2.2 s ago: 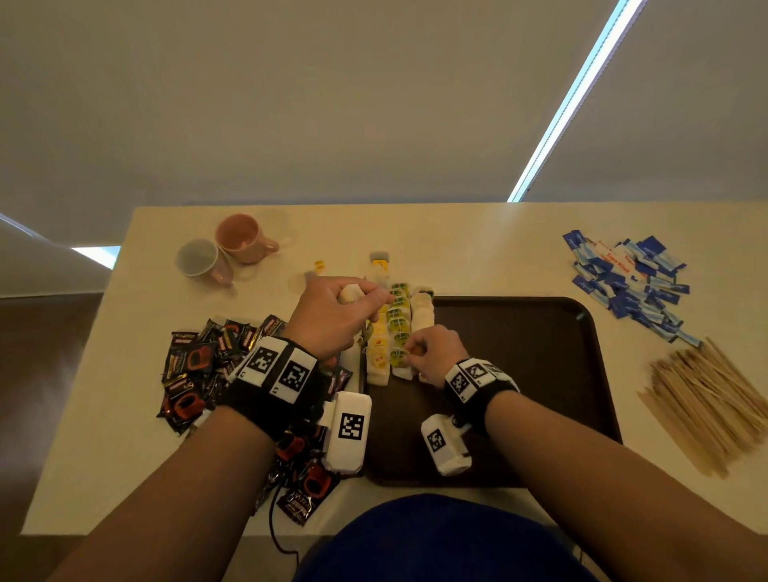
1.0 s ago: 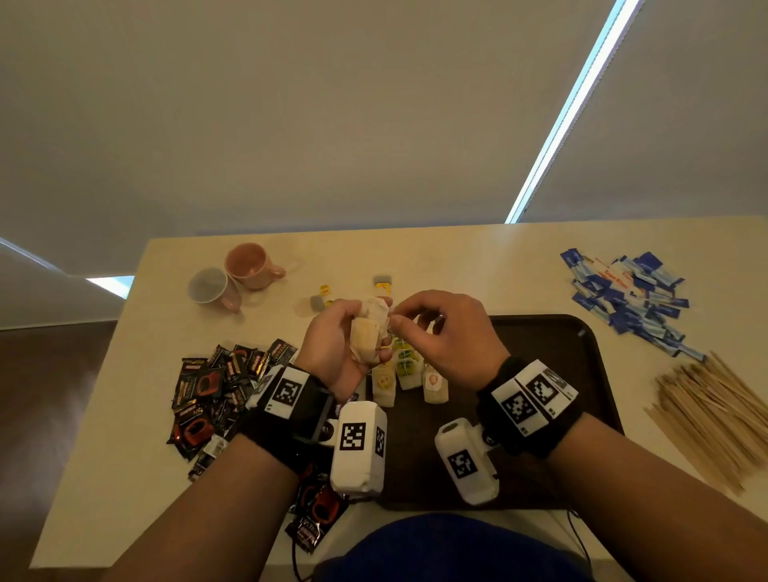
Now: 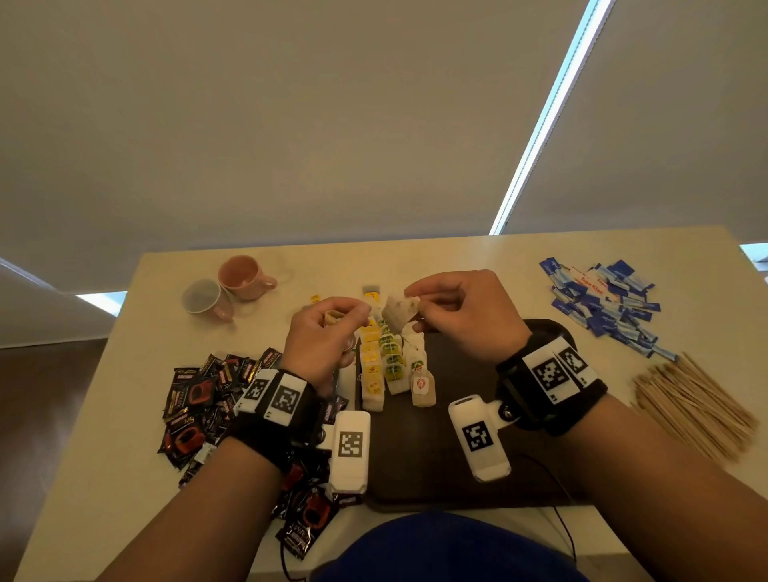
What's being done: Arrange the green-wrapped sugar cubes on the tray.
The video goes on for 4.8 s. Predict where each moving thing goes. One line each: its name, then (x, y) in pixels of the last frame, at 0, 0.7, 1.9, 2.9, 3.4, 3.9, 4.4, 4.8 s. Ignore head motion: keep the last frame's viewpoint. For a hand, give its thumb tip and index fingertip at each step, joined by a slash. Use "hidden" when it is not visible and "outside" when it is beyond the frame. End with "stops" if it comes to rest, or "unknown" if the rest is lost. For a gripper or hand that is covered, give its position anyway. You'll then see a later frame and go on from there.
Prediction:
bunch of tea bags: (357, 337) (349, 311) (358, 291) (356, 319) (360, 318) (359, 317) (360, 318) (357, 324)
tea bag with green tag: (400, 312) (403, 335) (408, 304) (395, 335) (398, 336) (394, 334) (394, 338) (392, 342)
left hand: (365, 307)/(367, 312) (383, 306)/(388, 298) (396, 286)/(398, 288) (389, 314)/(387, 319) (390, 316)/(390, 319) (385, 316)/(387, 319) (389, 313)/(390, 316) (390, 324)/(390, 324)
right hand: (419, 301)/(406, 291) (405, 310)/(399, 308) (402, 368)/(395, 362) (417, 336)/(410, 318) (417, 336)/(412, 322) (411, 327)/(415, 319) (401, 330)/(405, 316) (400, 333)/(398, 329)

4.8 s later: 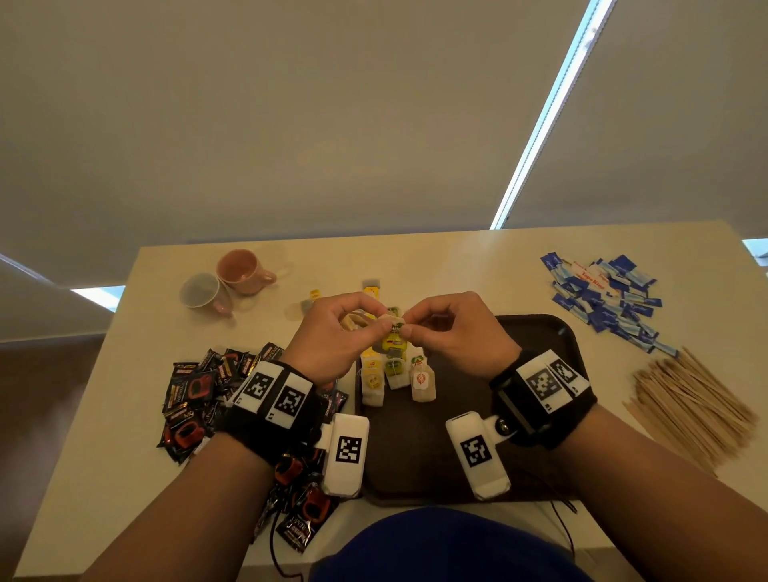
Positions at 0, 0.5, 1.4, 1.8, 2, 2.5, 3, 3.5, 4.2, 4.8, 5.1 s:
bunch of tea bags: (358, 319) (347, 326) (348, 325) (349, 327) (348, 325) (354, 347) (373, 347) (361, 343) (346, 338) (354, 336) (359, 326)
tea bag with green tag: (392, 337) (397, 381) stops
tea bag with yellow tag: hidden hidden hidden hidden hidden hidden (377, 339) (383, 329) (371, 404) (371, 392) (371, 392)
left hand: (390, 319)/(390, 319) (375, 321)/(374, 330) (378, 319)/(378, 326) (379, 320)/(379, 327) (378, 318)/(378, 327) (344, 298)/(379, 318) (370, 325)/(388, 315) (385, 345)/(395, 316) (345, 335)/(354, 324) (368, 350)/(365, 320) (365, 328)/(375, 315)
right hand: (401, 329)/(399, 324) (402, 375)/(401, 376) (403, 378)/(404, 369) (398, 388)/(393, 381) (401, 391)/(397, 383) (393, 358)/(393, 360) (375, 374)/(373, 329) (393, 333)/(394, 327) (380, 398)/(375, 395) (386, 351)/(387, 357) (382, 329)/(387, 322)

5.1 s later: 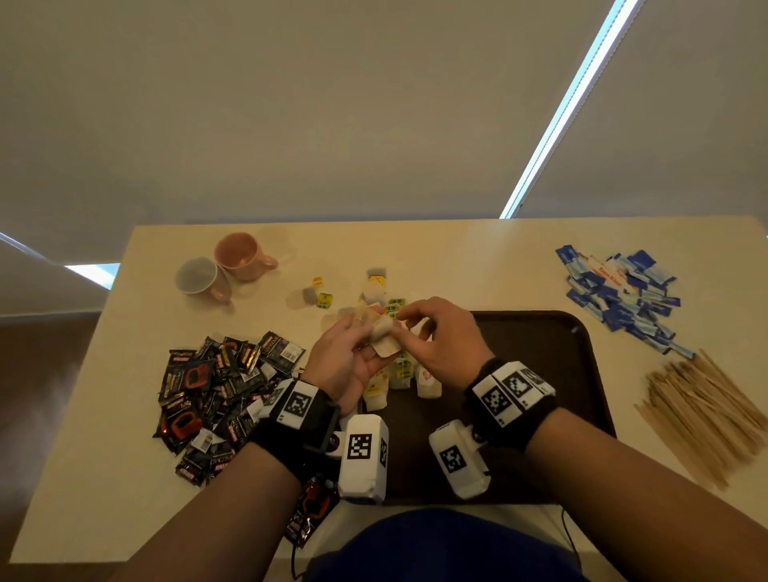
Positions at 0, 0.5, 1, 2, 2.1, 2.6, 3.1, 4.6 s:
bunch of tea bags: (366, 322) (360, 330) (355, 333) hidden hidden hidden hidden hidden
tea bag with yellow tag: (384, 329) (412, 336) (402, 397) (388, 430) stops
tan tea bag with white tag: hidden hidden hidden (356, 333) (373, 329) (407, 340) (405, 343) (435, 381)
left hand: (372, 325)/(383, 310) (365, 327)/(379, 313) (366, 338)/(376, 327) (371, 343)/(373, 327) (382, 339)/(379, 318) (382, 339)/(397, 310) (398, 331)/(400, 323) (372, 347)/(375, 345)
right hand: (390, 327)/(396, 318) (408, 336)/(411, 326) (407, 381)/(397, 381) (394, 355)/(400, 383) (399, 328)/(397, 366) (417, 323)/(415, 330) (414, 327)/(412, 322) (435, 371)/(436, 372)

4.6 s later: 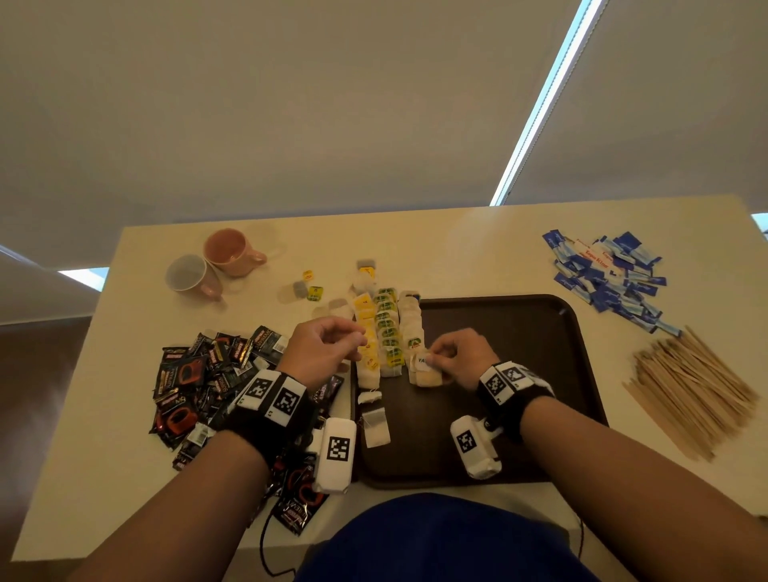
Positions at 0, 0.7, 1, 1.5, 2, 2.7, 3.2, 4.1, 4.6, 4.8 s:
tea bag with yellow tag: (376, 425) (376, 425) (376, 425) (376, 425) (373, 418) (385, 390) (372, 384) (368, 394) stops
left hand: (360, 334)/(363, 332) (365, 359)/(366, 356) (368, 379)/(366, 372) (369, 384)/(369, 377) (363, 376)/(357, 368) (375, 409)/(383, 392) (369, 379)/(369, 374) (322, 316)/(321, 317) (286, 302)/(278, 286) (289, 304)/(281, 300)
right hand: (424, 357)/(426, 358) (420, 362)/(428, 361) (420, 362)/(425, 365) (422, 358)/(425, 366) (383, 428)/(377, 406) (390, 381)/(389, 384) (386, 383)/(383, 382) (382, 386)/(387, 396) (396, 385)/(402, 398) (401, 383)/(407, 396)

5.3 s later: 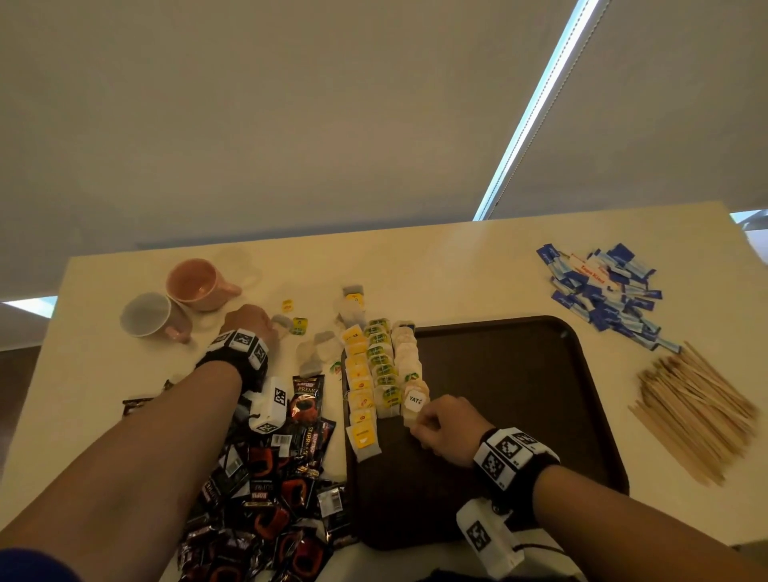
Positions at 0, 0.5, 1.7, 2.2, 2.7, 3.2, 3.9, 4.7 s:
tea bag with yellow tag: (281, 323) (329, 338) (390, 303) (401, 316) (402, 385) stops
left hand: (276, 333)/(271, 332) (330, 312)/(336, 314) (373, 291)/(373, 287) (384, 304)/(389, 302) (391, 369)/(394, 374) (391, 355)/(398, 358) (386, 359)/(395, 365) (395, 363)/(397, 365)
right hand: (410, 426)/(414, 434) (355, 335)/(352, 306) (394, 367)/(389, 375) (404, 387)/(398, 380) (405, 337)/(396, 327) (411, 353)/(404, 353) (416, 364)/(410, 356) (417, 360)/(415, 358)

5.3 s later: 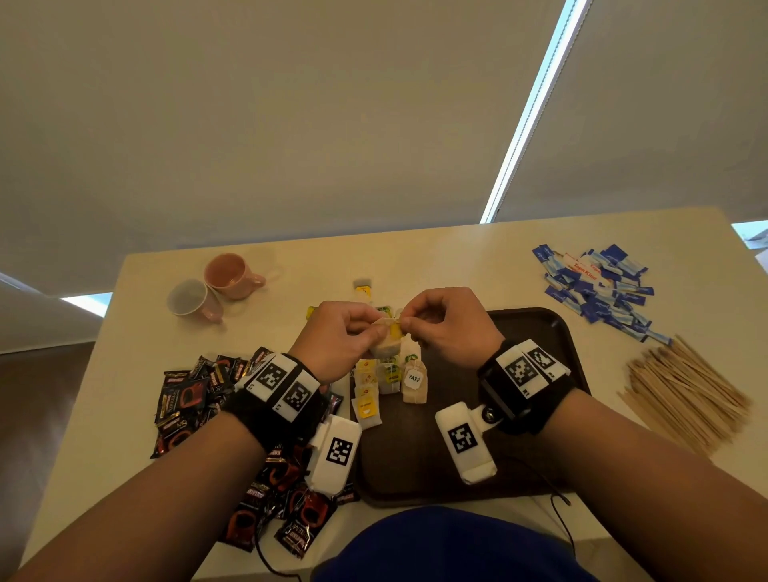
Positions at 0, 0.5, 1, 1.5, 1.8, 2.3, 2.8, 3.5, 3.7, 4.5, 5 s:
tea bag with yellow tag: (386, 341) (384, 338) (371, 369) (369, 439) (367, 423) stops
pair of tea bags with yellow tags: (362, 292) (362, 292) (362, 292) (362, 292) (362, 292) (362, 292) (362, 292) (360, 298) (353, 298) (360, 288) (359, 256)
white tea bag with green and white tag: hidden hidden (338, 331) (338, 331) (338, 331) (338, 331) (338, 331) (338, 331) (337, 329) (333, 322) (338, 309)
left hand: (384, 327)/(393, 326) (380, 328)/(395, 326) (370, 364)/(367, 363) (348, 373)/(350, 373) (346, 371)/(348, 369) (323, 329)/(322, 327) (326, 322)/(324, 316) (342, 334)/(322, 304) (327, 320)/(324, 310) (331, 324)/(331, 318) (337, 304)/(347, 295)
right hand: (401, 322)/(402, 320) (394, 322)/(396, 319) (373, 357)/(372, 356) (372, 425)/(372, 425) (372, 411)/(371, 411) (379, 291)/(382, 292) (369, 307)/(340, 290) (368, 296)/(362, 289) (360, 313)/(344, 299) (364, 282)/(359, 277) (366, 255)/(367, 250)

